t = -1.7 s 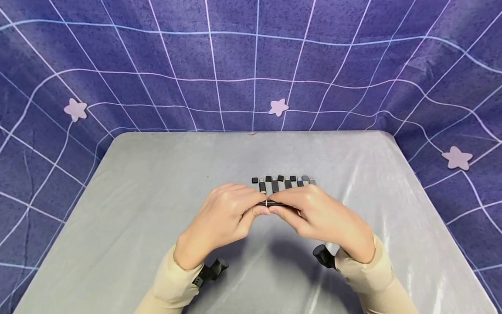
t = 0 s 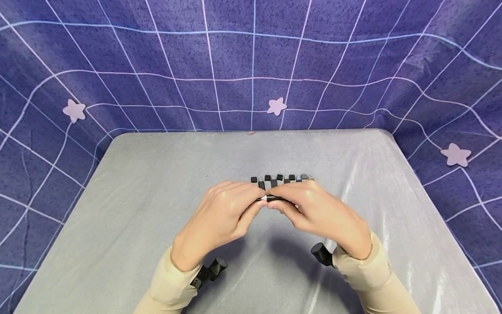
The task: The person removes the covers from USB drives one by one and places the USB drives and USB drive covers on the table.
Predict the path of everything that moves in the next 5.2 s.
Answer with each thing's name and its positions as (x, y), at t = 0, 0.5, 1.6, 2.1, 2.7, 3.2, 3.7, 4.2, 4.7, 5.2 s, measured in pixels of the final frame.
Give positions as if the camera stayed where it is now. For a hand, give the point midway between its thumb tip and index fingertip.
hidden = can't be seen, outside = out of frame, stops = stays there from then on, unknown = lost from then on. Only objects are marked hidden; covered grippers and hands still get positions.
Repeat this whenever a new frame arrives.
black USB drive: (275, 198) (268, 193) (279, 186) (276, 181) (275, 183) (263, 179) (253, 179) (249, 183) (246, 187) (247, 189)
black USB drive cover: (258, 199) (251, 193) (238, 188) (236, 188) (244, 187) (239, 180) (233, 178) (237, 176) (239, 179) (240, 180)
left hand: (260, 201) (255, 195) (242, 190) (239, 190) (246, 189) (239, 183) (232, 181) (236, 179) (235, 184) (237, 184)
right hand: (262, 204) (256, 194) (271, 184) (271, 183) (269, 182) (258, 177) (248, 175) (244, 180) (241, 184) (244, 185)

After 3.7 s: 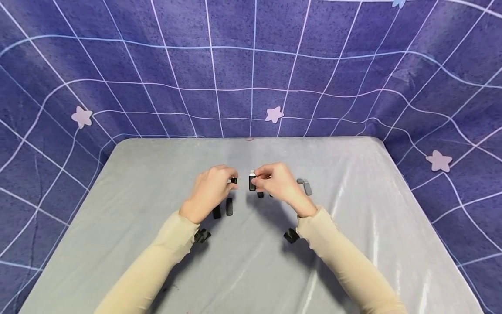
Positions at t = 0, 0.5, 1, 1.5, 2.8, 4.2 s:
black USB drive: (252, 181) (248, 186) (245, 190) stops
left hand: (233, 184) (235, 182) (235, 187) (237, 187) (238, 187) (229, 202)
right hand: (247, 179) (243, 183) (241, 187) (243, 188) (244, 190) (250, 202)

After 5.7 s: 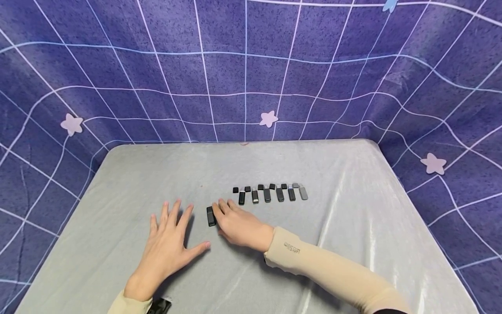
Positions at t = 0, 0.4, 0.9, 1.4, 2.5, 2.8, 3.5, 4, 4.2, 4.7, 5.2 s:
dark gray USB drive: hidden hidden (229, 211) (247, 203) (264, 188) (265, 188) (263, 187) (263, 187) (272, 177) (280, 170) (277, 171)
dark gray USB drive cover: hidden hidden (226, 214) (238, 205) (253, 188) (252, 189) (251, 188) (252, 188) (247, 186) (235, 181) (235, 184)
left hand: (195, 224) (195, 224) (199, 222) (222, 207) (247, 195) (246, 197) (243, 194) (242, 195) (232, 189) stops
right hand: (211, 216) (216, 217) (226, 216) (238, 204) (252, 193) (253, 193) (254, 191) (254, 191) (266, 180) (277, 170) (274, 170)

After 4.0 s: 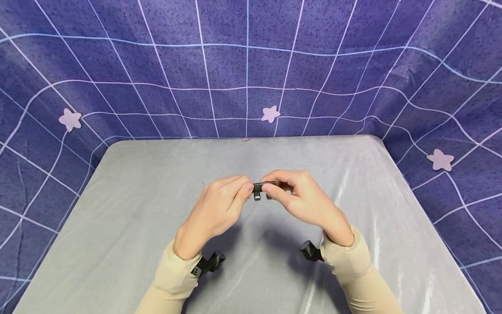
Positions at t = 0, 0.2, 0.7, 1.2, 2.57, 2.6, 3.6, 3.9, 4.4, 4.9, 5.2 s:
dark gray USB drive: (265, 184) (275, 174) (283, 166) (280, 168) (275, 174) (275, 174) (262, 184) (259, 186) (250, 186) (242, 184) (240, 181)
dark gray USB drive cover: (253, 185) (248, 183) (236, 177) (237, 181) (241, 182) (241, 182) (236, 184) (233, 186) (223, 192) (221, 187) (223, 183)
left hand: (243, 192) (233, 186) (233, 179) (233, 183) (238, 182) (238, 183) (232, 183) (230, 187) (219, 193) (217, 189) (219, 184)
right hand: (256, 188) (269, 177) (280, 166) (276, 167) (273, 178) (273, 178) (258, 187) (254, 187) (247, 187) (238, 183) (236, 181)

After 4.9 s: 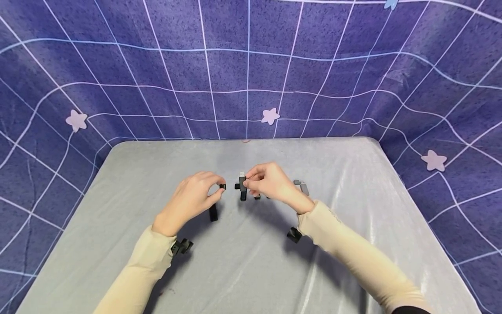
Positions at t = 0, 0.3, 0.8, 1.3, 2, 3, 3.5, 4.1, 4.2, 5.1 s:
dark gray USB drive: (242, 182) (240, 180) (237, 180) (235, 183) (232, 188) (231, 192) stops
right hand: (239, 182) (237, 180) (233, 179) (231, 183) (229, 187) (227, 193) (229, 194) (226, 195) (226, 195) (228, 208)

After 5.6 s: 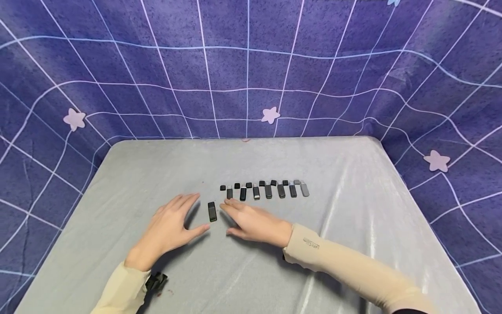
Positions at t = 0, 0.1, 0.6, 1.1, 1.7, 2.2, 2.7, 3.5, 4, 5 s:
black USB drive: (212, 210) (212, 210) (210, 212) (210, 218) (227, 207) (251, 193) (263, 190) (261, 197) (276, 186) (297, 169)
black USB drive cover: (213, 218) (213, 218) (212, 219) (212, 223) (219, 210) (238, 194) (250, 193) (246, 197) (235, 192) (215, 182)
left hand: (199, 209) (196, 211) (190, 213) (196, 212) (219, 212) (234, 199) (247, 199) (248, 203) (228, 197) (214, 184)
right hand: (218, 218) (216, 218) (205, 218) (204, 223) (218, 208) (234, 195) (245, 192) (250, 205) (275, 185) (287, 170)

